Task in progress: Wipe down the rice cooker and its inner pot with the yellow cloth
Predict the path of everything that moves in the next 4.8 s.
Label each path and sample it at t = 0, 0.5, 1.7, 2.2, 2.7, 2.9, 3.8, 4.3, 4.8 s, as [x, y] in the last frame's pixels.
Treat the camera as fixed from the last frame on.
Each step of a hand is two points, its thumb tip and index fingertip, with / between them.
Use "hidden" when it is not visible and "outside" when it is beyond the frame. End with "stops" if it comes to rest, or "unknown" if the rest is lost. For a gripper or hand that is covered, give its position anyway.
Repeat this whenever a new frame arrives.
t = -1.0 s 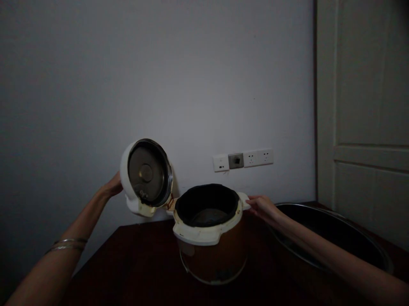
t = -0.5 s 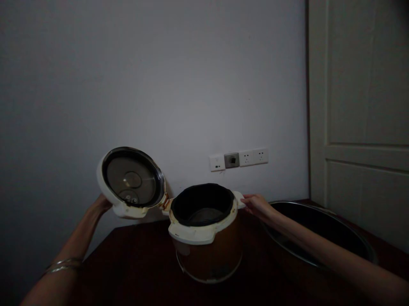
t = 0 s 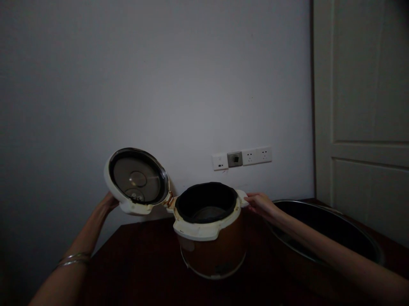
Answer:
yellow cloth: hidden hidden hidden hidden outside outside [247, 246] [245, 248] [242, 246]
right hand: [243, 201]/[241, 198] [244, 200]/[240, 197] [244, 200]/[239, 196] [244, 200]/[240, 197] [256, 215]/[252, 203] [262, 291]/[251, 288] [247, 230]/[246, 222] [246, 231]/[244, 222] [240, 233]/[241, 225]

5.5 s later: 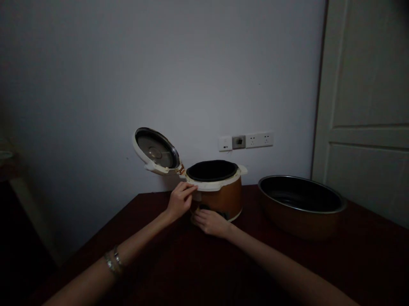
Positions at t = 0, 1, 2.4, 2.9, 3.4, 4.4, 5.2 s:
yellow cloth: hidden hidden [242, 206] [242, 194] [241, 187] [243, 195] [249, 210]
left hand: [189, 193]/[199, 188] [202, 189]/[202, 189] [198, 182]/[200, 190] [201, 182]/[199, 190] [202, 182]/[200, 190] [201, 182]/[201, 190] [188, 175]/[187, 184]

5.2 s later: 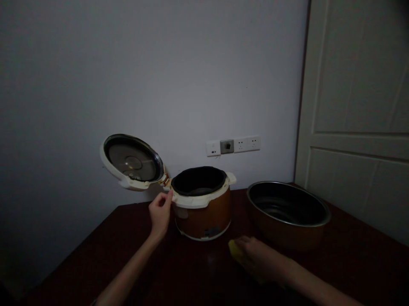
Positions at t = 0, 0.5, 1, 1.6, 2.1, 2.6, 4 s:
orange and white rice cooker with hinged lid: [201, 203] [201, 204] [202, 205] [202, 205] [201, 207] [202, 210] [199, 222]
yellow cloth: [241, 232] [249, 257] stops
left hand: [171, 192]/[170, 203] [174, 197]/[170, 201] [181, 197]/[178, 199] [183, 201]/[187, 209] [179, 205]/[182, 206] [178, 207]/[181, 209] unknown

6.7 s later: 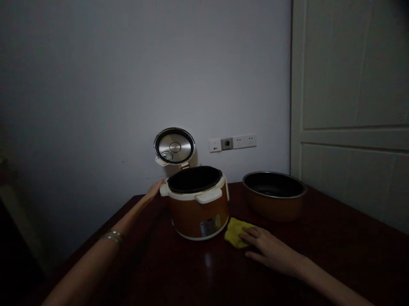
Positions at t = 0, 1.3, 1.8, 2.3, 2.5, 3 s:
yellow cloth: [239, 233] [231, 212] [228, 210] [226, 215] stops
right hand: [248, 252]/[239, 236] [229, 200]/[229, 194] [229, 204]/[229, 195] [227, 207]/[227, 196] [226, 205]/[227, 195] [222, 216]/[226, 200]

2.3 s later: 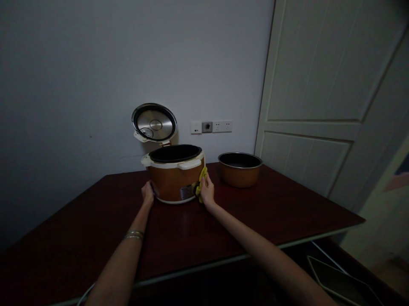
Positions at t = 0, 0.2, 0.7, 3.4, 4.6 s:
yellow cloth: [201, 184] [201, 184] [199, 186] [200, 175] [199, 191]
right hand: [203, 176]/[204, 169] [202, 175]/[203, 168] [199, 183]/[203, 171] [203, 179]/[197, 170] [203, 186]/[202, 179]

